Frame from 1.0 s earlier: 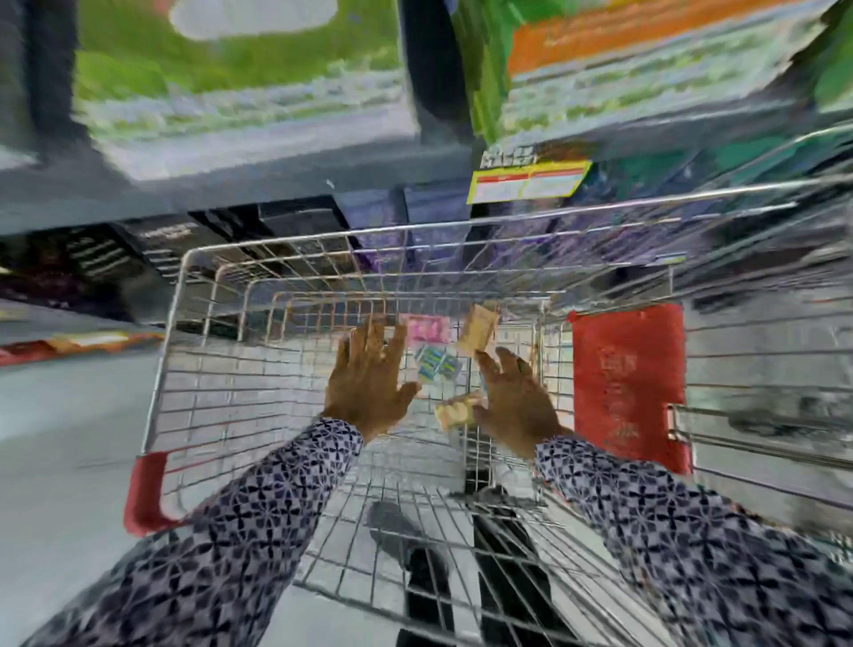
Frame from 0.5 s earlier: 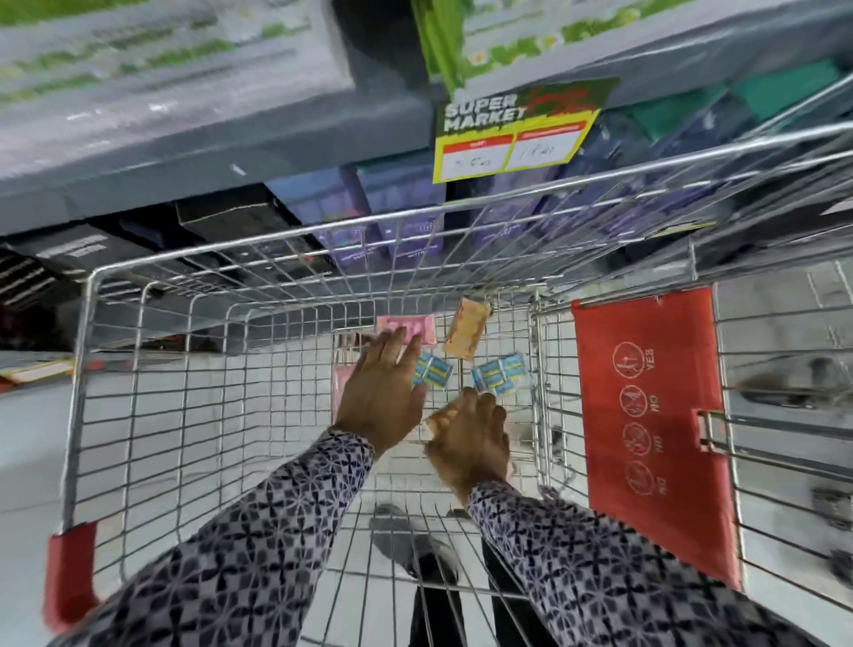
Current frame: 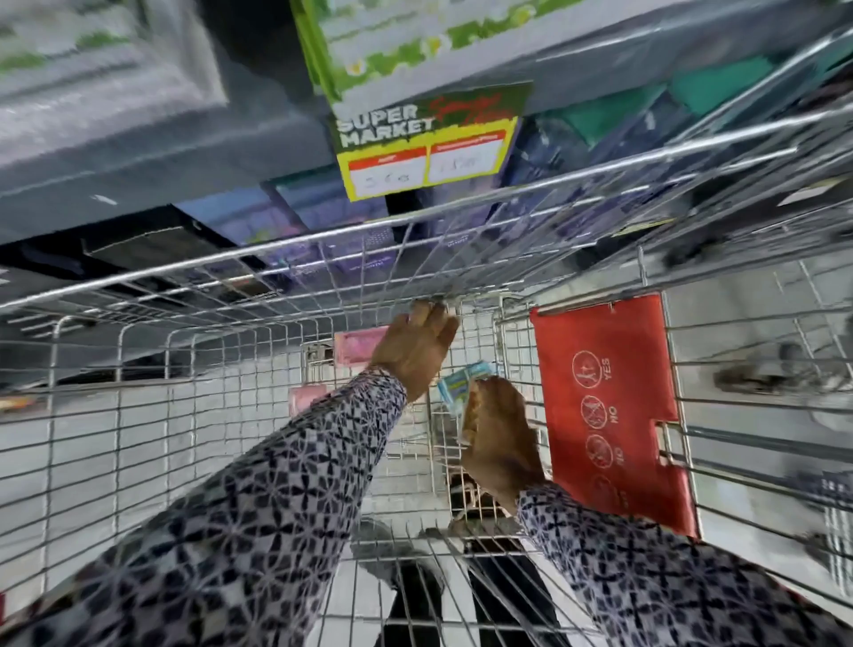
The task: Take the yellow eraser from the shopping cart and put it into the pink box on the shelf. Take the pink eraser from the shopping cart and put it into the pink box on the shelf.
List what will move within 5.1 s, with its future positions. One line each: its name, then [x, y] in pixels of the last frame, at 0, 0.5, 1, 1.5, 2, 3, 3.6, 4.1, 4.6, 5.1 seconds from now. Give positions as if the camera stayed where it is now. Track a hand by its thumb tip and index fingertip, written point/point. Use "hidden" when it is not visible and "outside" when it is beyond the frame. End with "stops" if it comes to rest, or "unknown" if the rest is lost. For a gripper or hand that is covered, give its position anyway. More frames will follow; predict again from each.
yellow eraser pack: [403, 371] [365, 423] hidden hidden hidden hidden hidden hidden hidden hidden
yellow eraser pack: [471, 411] [484, 444] hidden hidden hidden hidden hidden hidden hidden hidden
pink eraser pack: [308, 399] [308, 399] [308, 399] [308, 399] [308, 399] [308, 399] [308, 399] [306, 413] [258, 417] hidden
pink eraser pack: [361, 345] [361, 345] [361, 345] [361, 345] [361, 345] [361, 345] [361, 345] [363, 354] [343, 393] hidden
left hand: [435, 352]/[447, 314] [374, 484]/[378, 356] unknown
right hand: [470, 451]/[473, 395] [485, 472]/[461, 399] unknown

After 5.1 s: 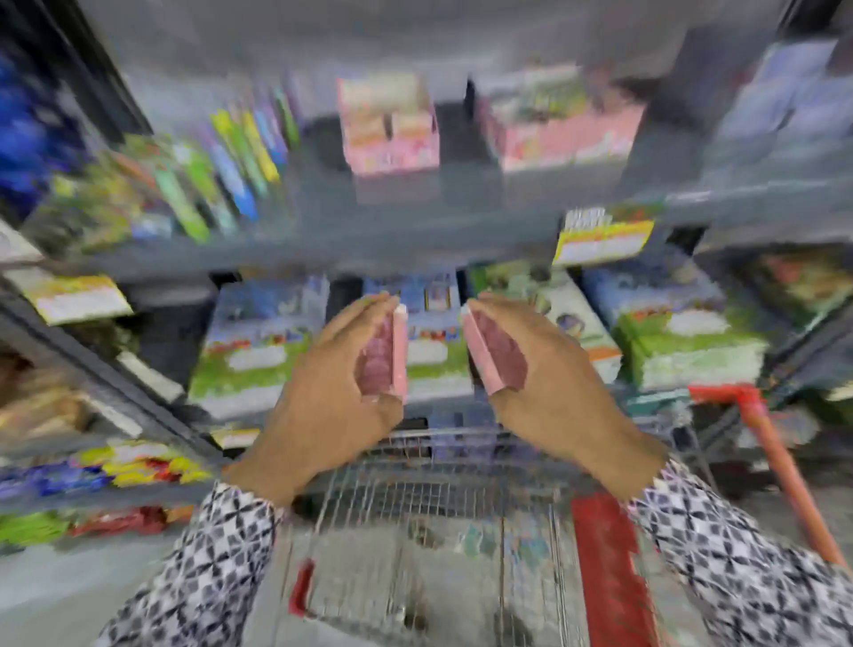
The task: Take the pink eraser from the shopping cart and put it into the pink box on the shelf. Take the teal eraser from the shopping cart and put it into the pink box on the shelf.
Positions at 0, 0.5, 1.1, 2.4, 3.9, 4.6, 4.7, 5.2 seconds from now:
pink eraser pack: [384, 355] [371, 104] [367, 105] hidden [369, 110] stops
pink eraser pack: [493, 351] [415, 115] [406, 105] hidden [414, 103] stops
teal eraser pack: [473, 540] hidden hidden hidden [538, 79] [537, 99] [536, 106] [537, 128]
teal eraser pack: [530, 548] hidden hidden hidden [614, 100] [582, 119] [579, 115] [575, 117]
left hand: [388, 392]/[393, 290] [382, 143]/[375, 84] [357, 132]/[367, 109] [477, 567]/[499, 538] [545, 100]/[535, 83] [561, 125]/[500, 140] [553, 116]/[498, 137] [538, 125]/[534, 119]
right hand: [506, 384]/[476, 296] [411, 130]/[408, 123] [428, 125]/[407, 116] [534, 570]/[521, 542] [612, 128]/[597, 82] [602, 125]/[566, 137] [603, 117]/[573, 137] [592, 113]/[561, 116]

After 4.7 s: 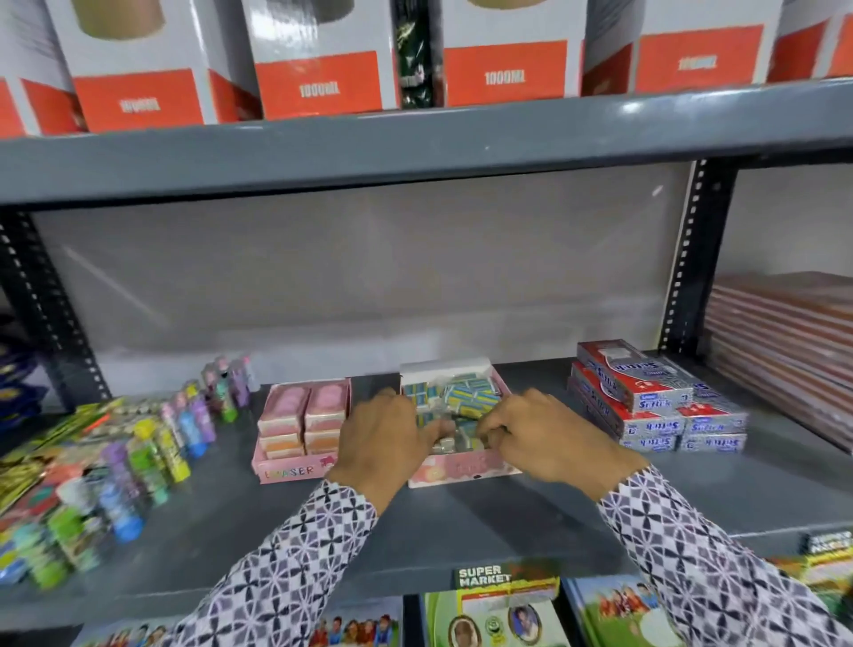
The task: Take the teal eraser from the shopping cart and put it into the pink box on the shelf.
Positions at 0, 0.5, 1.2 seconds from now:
teal eraser pack: [472, 435] [479, 417] [465, 416]
left hand: [454, 424]/[404, 437] [442, 428]/[445, 412] [438, 428]/[427, 399]
right hand: [497, 434]/[477, 440] [499, 409]/[471, 407] [482, 414]/[481, 424]

